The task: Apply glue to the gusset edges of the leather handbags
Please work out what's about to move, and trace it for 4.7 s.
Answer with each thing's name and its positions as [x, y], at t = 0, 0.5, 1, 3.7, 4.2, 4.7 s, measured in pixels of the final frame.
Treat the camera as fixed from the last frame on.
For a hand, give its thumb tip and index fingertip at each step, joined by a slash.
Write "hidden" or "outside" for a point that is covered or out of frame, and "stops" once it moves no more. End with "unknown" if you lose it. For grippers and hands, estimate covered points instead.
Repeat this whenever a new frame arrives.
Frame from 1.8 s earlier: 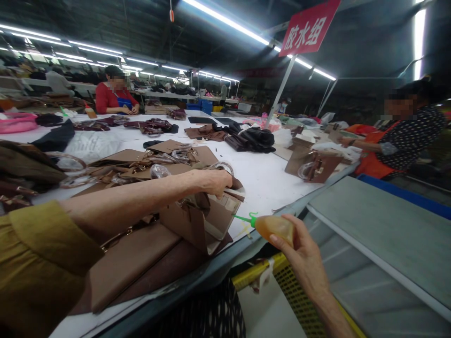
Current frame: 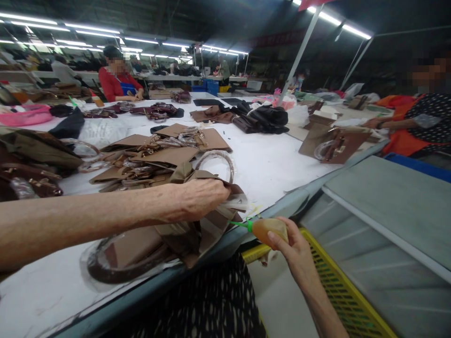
glue squeeze bottle with green nozzle: [269, 231] [270, 228] [269, 234] [257, 282] [263, 285] [258, 294]
brown handbag with olive lining and wrapped handles: [194, 228] [193, 235] [190, 242] [184, 252] stops
left hand: [212, 205]/[218, 203] [208, 211]/[212, 209] [207, 211]/[212, 212] [200, 219]/[206, 219] stops
right hand: [271, 232]/[274, 221] [272, 228]/[277, 219] [270, 232]/[274, 223] [263, 280]/[259, 259] [266, 275]/[259, 270] [261, 280]/[253, 276]

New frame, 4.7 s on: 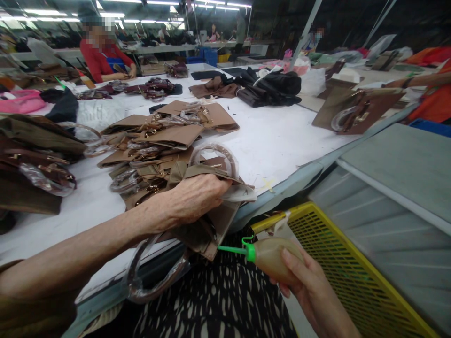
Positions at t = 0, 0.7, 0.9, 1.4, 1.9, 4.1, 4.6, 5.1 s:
glue squeeze bottle with green nozzle: [277, 259] [278, 229] [279, 219] [281, 212] [377, 223] [296, 123] [225, 95] [229, 110]
brown handbag with olive lining and wrapped handles: [202, 227] [198, 224] [199, 224] [206, 211] [206, 211] hidden [189, 197] [173, 203]
left hand: [216, 194]/[221, 195] [218, 195]/[220, 194] [219, 193]/[220, 191] [223, 181]/[226, 180] [220, 182]/[224, 180] unknown
right hand: [281, 247]/[269, 244] [282, 231]/[286, 216] [282, 222]/[287, 208] [277, 218]/[287, 200] [406, 230]/[368, 206] [303, 123]/[279, 117] [242, 87]/[213, 93] [241, 87]/[218, 101]

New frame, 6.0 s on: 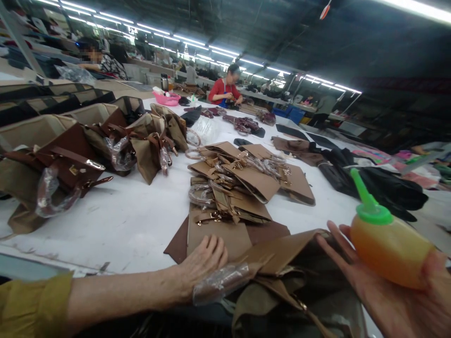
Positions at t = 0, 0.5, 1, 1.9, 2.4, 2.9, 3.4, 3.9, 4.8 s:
glue squeeze bottle with green nozzle: [388, 246] hidden hidden [378, 241] [377, 249] [374, 238] [377, 245] [376, 249] [370, 239]
brown handbag with olive lining and wrapped handles: [289, 286] hidden hidden [299, 302] [294, 274] [285, 265] [283, 262] [281, 255] [280, 247]
flat tan handbag with gold clasp: [217, 235] [195, 227] [172, 211] [188, 233] stops
left hand: [220, 270]/[226, 253] [179, 250]/[193, 243] [160, 222]/[167, 225] [262, 269]/[261, 276] [253, 228]/[278, 234] [298, 243]/[267, 235] [264, 210]/[270, 194] [244, 202]/[249, 200] [262, 202]/[255, 194]

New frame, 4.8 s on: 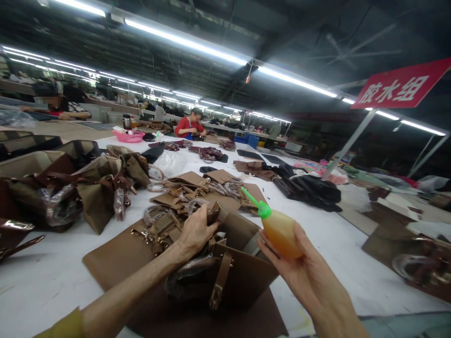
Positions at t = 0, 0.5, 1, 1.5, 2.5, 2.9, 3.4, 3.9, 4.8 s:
glue squeeze bottle with green nozzle: [282, 233] [316, 257] [382, 336] [367, 334] [357, 333] [348, 336] [344, 323] [342, 324] outside
brown handbag with olive lining and wrapped handles: [231, 263] [244, 255] [212, 298] [209, 315] [204, 321] [205, 313] [214, 307] stops
left hand: [217, 223]/[211, 218] [228, 211]/[229, 209] [253, 229]/[250, 228] [255, 264]/[250, 255] [252, 269]/[247, 257] [251, 258]/[249, 258] [255, 255]/[252, 256] [255, 259]/[252, 257] [255, 260]/[252, 259]
right hand: [292, 223]/[284, 218] [331, 244]/[308, 236] [395, 334]/[367, 299] outside/[375, 306] outside/[369, 315] outside/[360, 317] [348, 333]/[355, 304] [348, 330]/[349, 307] outside/[328, 334]

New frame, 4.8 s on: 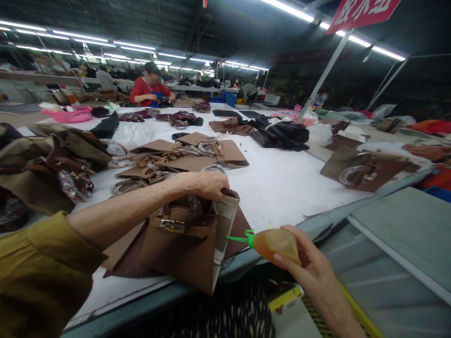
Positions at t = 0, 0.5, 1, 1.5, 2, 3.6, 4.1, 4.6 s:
glue squeeze bottle with green nozzle: [276, 246] [268, 260] [286, 247] [274, 244] [269, 239] [263, 249] [275, 258] [271, 265]
brown handbag with olive lining and wrapped handles: [187, 240] [186, 241] [205, 202] [206, 221] [196, 244] [186, 269] hidden hidden
left hand: [221, 199]/[220, 199] [221, 199]/[219, 199] [233, 177]/[230, 180] [231, 208]/[234, 209] [219, 212]/[221, 212] [196, 253]/[214, 236] unknown
right hand: [275, 252]/[280, 231] [267, 267]/[271, 244] [288, 248]/[288, 233] [277, 244]/[281, 233] [271, 238]/[275, 227] [266, 247]/[265, 235] [278, 258]/[276, 249] [277, 258]/[271, 253]

